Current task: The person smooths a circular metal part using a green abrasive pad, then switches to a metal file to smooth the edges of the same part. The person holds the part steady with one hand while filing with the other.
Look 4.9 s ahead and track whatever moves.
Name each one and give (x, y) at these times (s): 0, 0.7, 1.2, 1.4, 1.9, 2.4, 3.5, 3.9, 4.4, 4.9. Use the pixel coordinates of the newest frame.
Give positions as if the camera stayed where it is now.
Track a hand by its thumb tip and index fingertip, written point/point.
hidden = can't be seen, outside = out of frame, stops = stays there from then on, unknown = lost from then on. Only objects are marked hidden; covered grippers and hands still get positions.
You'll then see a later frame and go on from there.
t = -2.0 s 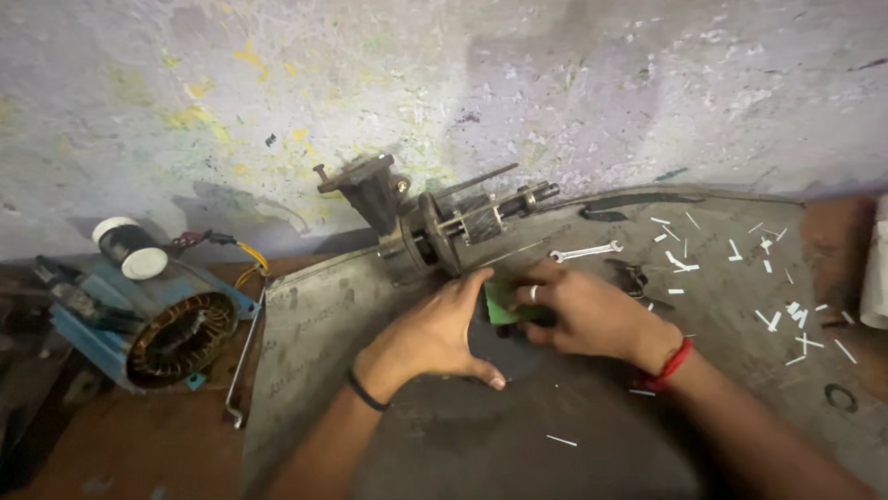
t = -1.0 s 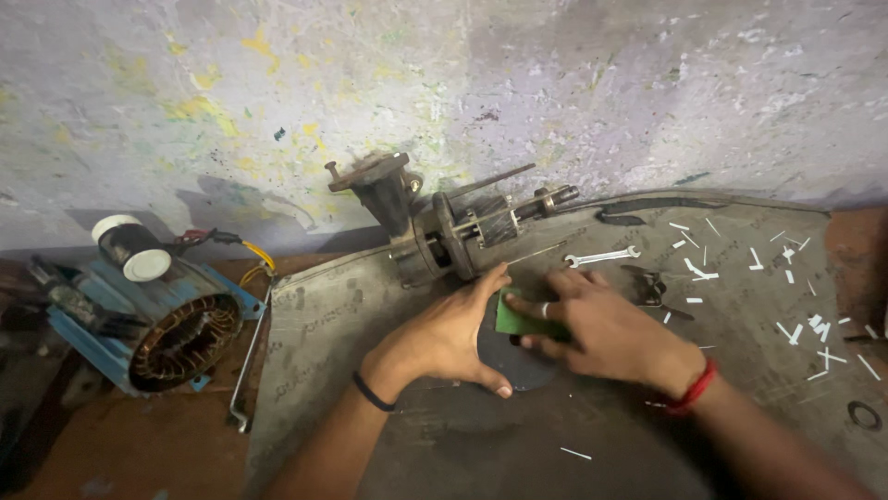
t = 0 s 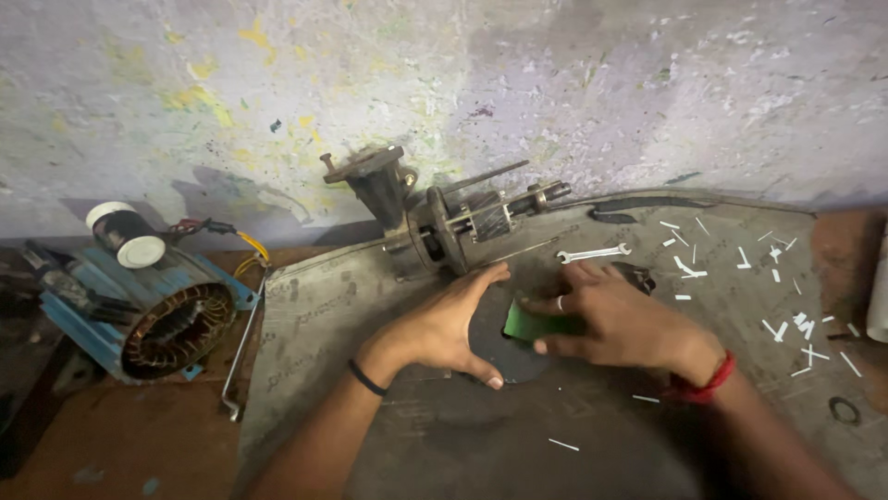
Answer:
green abrasive pad: (531, 324) (517, 318) (520, 310) (532, 320) (542, 329) (525, 321) (522, 319) (520, 314) (540, 301) (542, 309)
right hand: (538, 362)/(517, 311) (534, 359)/(516, 296) (536, 340)/(522, 291) (541, 348)/(535, 316) (550, 357)/(523, 312) (541, 355)/(515, 302) (535, 349)/(510, 307) (528, 344)/(504, 299) (549, 328)/(527, 289) (535, 319)/(531, 273)

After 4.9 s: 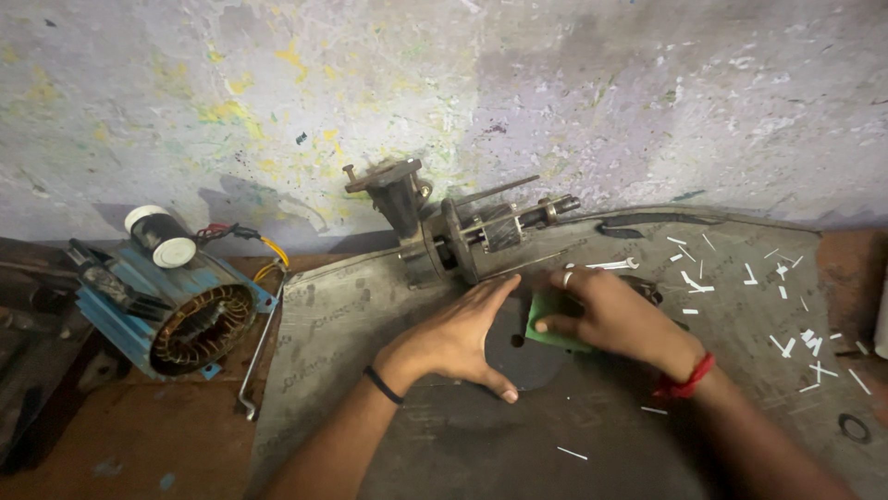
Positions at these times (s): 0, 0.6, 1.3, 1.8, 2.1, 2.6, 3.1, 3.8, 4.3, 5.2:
green abrasive pad: (552, 321) (525, 306) (529, 312) (549, 319) (534, 314) (553, 329) (541, 311) (547, 336) (543, 350) (560, 329)
right hand: (545, 331)/(541, 285) (521, 311)/(557, 255) (524, 317)/(563, 303) (542, 328)/(559, 296) (530, 312)/(558, 290) (539, 321)/(558, 297) (537, 313)/(542, 274) (544, 340)/(553, 272) (543, 355)/(565, 319) (549, 341)/(568, 303)

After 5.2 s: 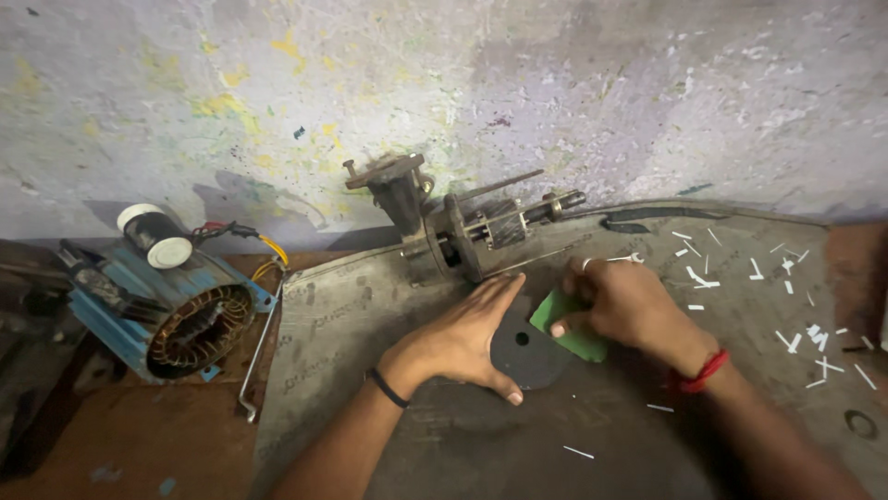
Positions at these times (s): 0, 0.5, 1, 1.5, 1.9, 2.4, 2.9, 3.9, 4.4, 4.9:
green abrasive pad: (566, 326) (550, 345) (551, 322) (546, 311) (547, 311) (536, 308) (553, 313) (566, 318) (536, 303) (549, 310)
right hand: (555, 338)/(575, 300) (545, 358)/(542, 303) (548, 345)/(530, 300) (554, 339)/(534, 306) (547, 338)/(526, 308) (549, 341)/(524, 300) (552, 341)/(522, 299) (544, 314)/(553, 280) (530, 307)/(552, 264) (536, 313)/(559, 277)

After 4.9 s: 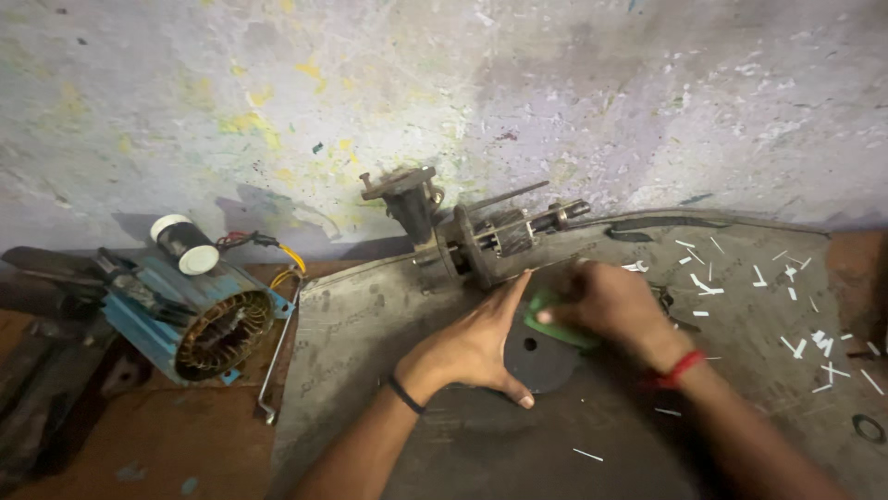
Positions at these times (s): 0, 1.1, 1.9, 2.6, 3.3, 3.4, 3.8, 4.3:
green abrasive pad: (556, 319) (554, 314) (583, 308) (579, 346) (566, 351) (568, 352) (556, 342) (559, 341)
left hand: (526, 409)/(520, 271) (531, 410)/(517, 274) (524, 416)/(529, 283) (512, 412)/(519, 292) stops
right hand: (544, 322)/(566, 287) (542, 312)/(580, 300) (578, 285)/(586, 286) (557, 344)/(574, 310) (552, 342)/(567, 297) (551, 349)/(561, 288) (545, 334)/(572, 289) (552, 341)/(582, 313)

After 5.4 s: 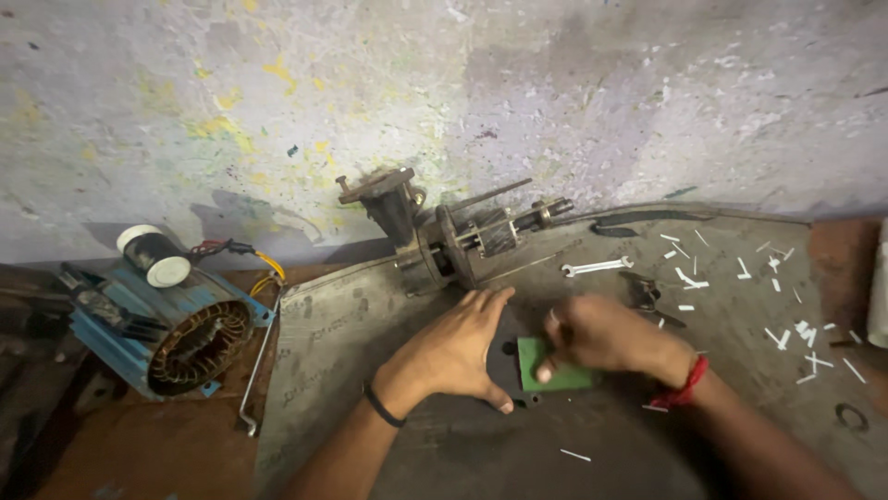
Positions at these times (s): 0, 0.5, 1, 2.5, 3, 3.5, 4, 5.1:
green abrasive pad: (551, 365) (542, 357) (535, 338) (534, 326) (534, 323) (543, 339) (538, 341) (529, 331)
left hand: (506, 410)/(505, 288) (507, 410)/(508, 289) (508, 413)/(509, 288) (509, 410)/(520, 290) (539, 417)/(506, 285) (530, 412)/(515, 294) (474, 382)/(507, 289) (508, 394)/(511, 287)
right hand: (543, 374)/(571, 350) (546, 378)/(563, 344) (542, 361)/(542, 302) (552, 343)/(539, 307) (552, 343)/(547, 309) (542, 353)/(534, 310) (538, 357)/(541, 304) (533, 341)/(547, 282)

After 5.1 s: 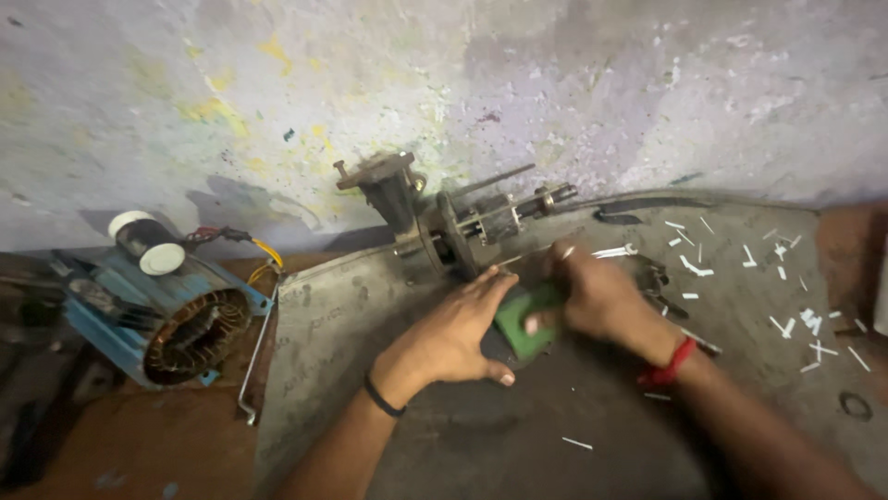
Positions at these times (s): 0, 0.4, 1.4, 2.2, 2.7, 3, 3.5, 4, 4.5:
green abrasive pad: (529, 321) (532, 310) (533, 332) (530, 321) (537, 329) (536, 310) (536, 295) (533, 300) (527, 315)
right hand: (533, 331)/(547, 271) (535, 333)/(550, 279) (537, 344)/(550, 297) (538, 337)/(530, 268) (542, 342)/(544, 273) (539, 330)/(552, 266) (533, 315)/(557, 259) (534, 320)/(559, 273) (538, 335)/(551, 271)

